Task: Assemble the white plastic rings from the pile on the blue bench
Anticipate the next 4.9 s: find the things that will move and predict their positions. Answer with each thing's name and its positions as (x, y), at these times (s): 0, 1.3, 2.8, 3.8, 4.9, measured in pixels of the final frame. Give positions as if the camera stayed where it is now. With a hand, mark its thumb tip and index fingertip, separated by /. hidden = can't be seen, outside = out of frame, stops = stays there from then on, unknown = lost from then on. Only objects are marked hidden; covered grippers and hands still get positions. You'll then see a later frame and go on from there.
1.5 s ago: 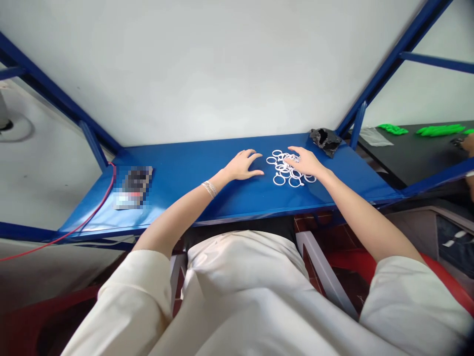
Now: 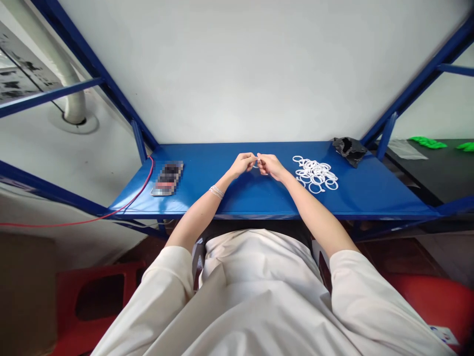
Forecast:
left hand: (260, 157)/(253, 163) (256, 161)/(253, 166) (262, 161)/(254, 153) (259, 162)/(257, 156) (253, 166)/(251, 164)
right hand: (253, 151)/(259, 163) (253, 152)/(260, 162) (253, 151)/(253, 155) (263, 148)/(267, 157) (274, 155)/(281, 151)

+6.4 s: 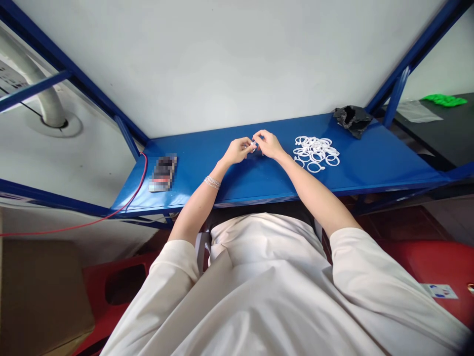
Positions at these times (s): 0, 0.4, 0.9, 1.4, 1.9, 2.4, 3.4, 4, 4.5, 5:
white plastic ring: (256, 142) (254, 144) (252, 140) (251, 136) (254, 133) (262, 130) hidden hidden hidden hidden
left hand: (258, 145)/(252, 149) (261, 142)/(251, 151) (258, 134)/(247, 152) (252, 135)/(251, 143) (249, 130)/(250, 141) (252, 133)/(250, 145) (253, 145)/(251, 147) (253, 151)/(253, 149) (252, 152)/(252, 152) (249, 142)/(250, 141)
right hand: (252, 136)/(255, 141) (245, 134)/(255, 148) (244, 132)/(260, 145) (246, 135)/(251, 134) (247, 132)/(251, 136) (255, 117)/(263, 134) (261, 135)/(268, 138) (260, 131)/(261, 139) (265, 142)/(267, 140) (247, 142)/(252, 144)

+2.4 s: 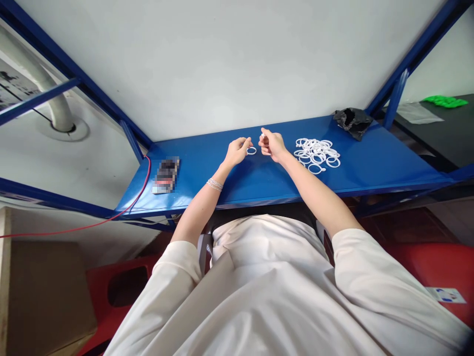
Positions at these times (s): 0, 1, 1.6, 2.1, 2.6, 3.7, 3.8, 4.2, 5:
white plastic ring: (263, 133) hidden hidden hidden hidden (275, 146) stops
left hand: (253, 136)/(251, 147) (254, 147)/(252, 149) (254, 153)/(254, 152) (253, 154)/(253, 154) (250, 145)/(251, 143) (259, 145)/(254, 150) (260, 145)/(253, 150) (256, 141)/(254, 149) (255, 143)/(251, 144)
right hand: (256, 120)/(264, 137) (262, 138)/(268, 141) (261, 134)/(262, 142) (266, 144)/(267, 142) (248, 144)/(253, 146) (253, 138)/(258, 144) (254, 138)/(260, 143) (251, 127)/(263, 142) (252, 140)/(257, 148)

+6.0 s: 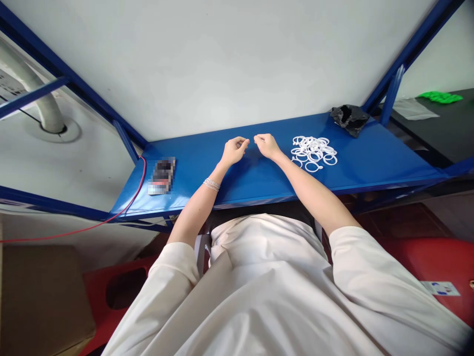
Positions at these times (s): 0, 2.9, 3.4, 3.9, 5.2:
left hand: (250, 140)/(248, 145) (240, 151)/(243, 149) (236, 152)/(239, 148) (236, 152)/(238, 148) (250, 145)/(247, 146)

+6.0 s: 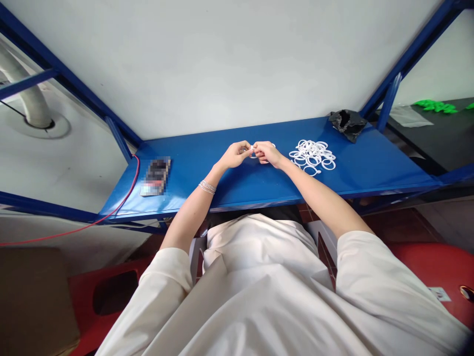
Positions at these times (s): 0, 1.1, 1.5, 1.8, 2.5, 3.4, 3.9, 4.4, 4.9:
left hand: (257, 151)/(250, 153) (251, 154)/(244, 162) (251, 157)/(244, 161) (252, 152)/(248, 158) (251, 150)/(249, 147) (249, 146)/(249, 143) (252, 149)/(250, 147) (255, 145)/(250, 153) (255, 146)/(249, 155)
right hand: (252, 151)/(257, 150) (242, 150)/(254, 163) (241, 148)/(259, 159) (242, 146)/(257, 155) (252, 145)/(256, 152) (249, 150)/(248, 141) (251, 149)/(255, 153) (250, 146)/(259, 155) (254, 148)/(264, 153)

